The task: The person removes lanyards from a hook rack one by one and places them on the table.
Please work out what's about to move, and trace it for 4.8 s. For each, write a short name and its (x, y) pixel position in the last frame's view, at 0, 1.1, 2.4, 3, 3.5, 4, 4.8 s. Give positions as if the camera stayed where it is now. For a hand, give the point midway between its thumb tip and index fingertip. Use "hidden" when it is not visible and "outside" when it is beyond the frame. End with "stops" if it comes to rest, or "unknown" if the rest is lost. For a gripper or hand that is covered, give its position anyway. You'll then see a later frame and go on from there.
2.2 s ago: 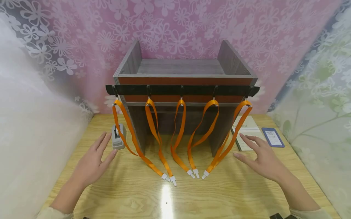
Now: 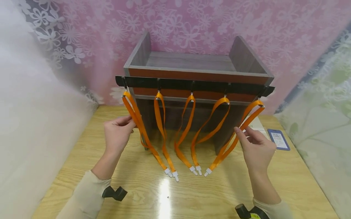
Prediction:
orange lanyard with white clip: (239, 131) (244, 130) (291, 144) (294, 148) (293, 153) (282, 156) (274, 164)
right hand: (242, 128) (249, 129) (305, 133) (309, 140) (304, 148) (291, 158) (281, 171)

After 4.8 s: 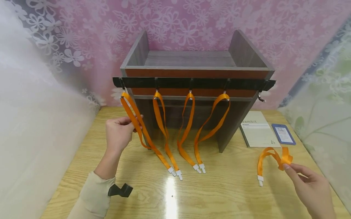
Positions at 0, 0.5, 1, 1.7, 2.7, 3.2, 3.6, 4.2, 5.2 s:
orange lanyard with white clip: (279, 160) (277, 165) (267, 166) (265, 170) (263, 172) stops
right hand: (286, 167) (279, 170) (271, 171) (268, 175) (271, 165) (270, 159) (261, 152) (244, 144) (221, 131)

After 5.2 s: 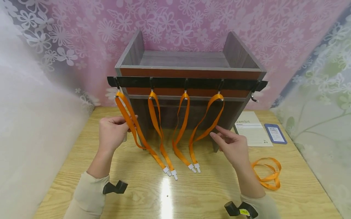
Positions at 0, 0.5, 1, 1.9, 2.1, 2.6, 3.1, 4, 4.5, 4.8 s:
orange lanyard with white clip: (204, 130) (202, 127) (200, 126) (208, 122) (212, 120) (229, 113) (250, 111) (242, 147) (239, 157) (234, 163)
right hand: (216, 131) (207, 128) (199, 131) (207, 125) (212, 123) (228, 118) (248, 117) (256, 137) (252, 145) (246, 150)

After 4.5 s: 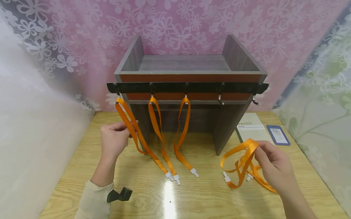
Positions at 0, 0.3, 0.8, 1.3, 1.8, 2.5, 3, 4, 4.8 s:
orange lanyard with white clip: hidden hidden (234, 173) (233, 176) (235, 179) (234, 177) (229, 186) stops
right hand: (255, 148) (248, 152) (246, 158) (245, 159) (241, 162) (242, 161) (245, 157) (237, 147) (222, 143)

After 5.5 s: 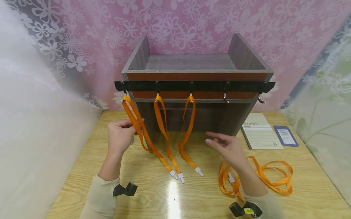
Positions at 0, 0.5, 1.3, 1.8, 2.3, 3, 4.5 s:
orange lanyard with white clip: (187, 134) (187, 134) (185, 127) (187, 130) (195, 124) (205, 122) (230, 151)
right hand: (210, 138) (195, 132) (183, 129) (186, 133) (195, 131) (203, 130) (226, 159)

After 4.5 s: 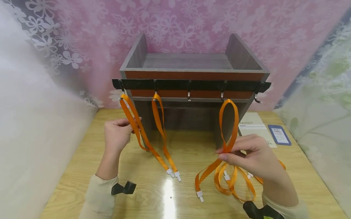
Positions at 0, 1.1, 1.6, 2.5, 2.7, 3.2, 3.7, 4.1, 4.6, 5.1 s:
orange lanyard with white clip: (227, 150) (209, 159) (204, 164) (199, 174) (199, 175) (199, 176) (199, 177) stops
right hand: (223, 157) (212, 164) (209, 170) (205, 187) (204, 189) (205, 190) (204, 194) (204, 191) (206, 188) (209, 183)

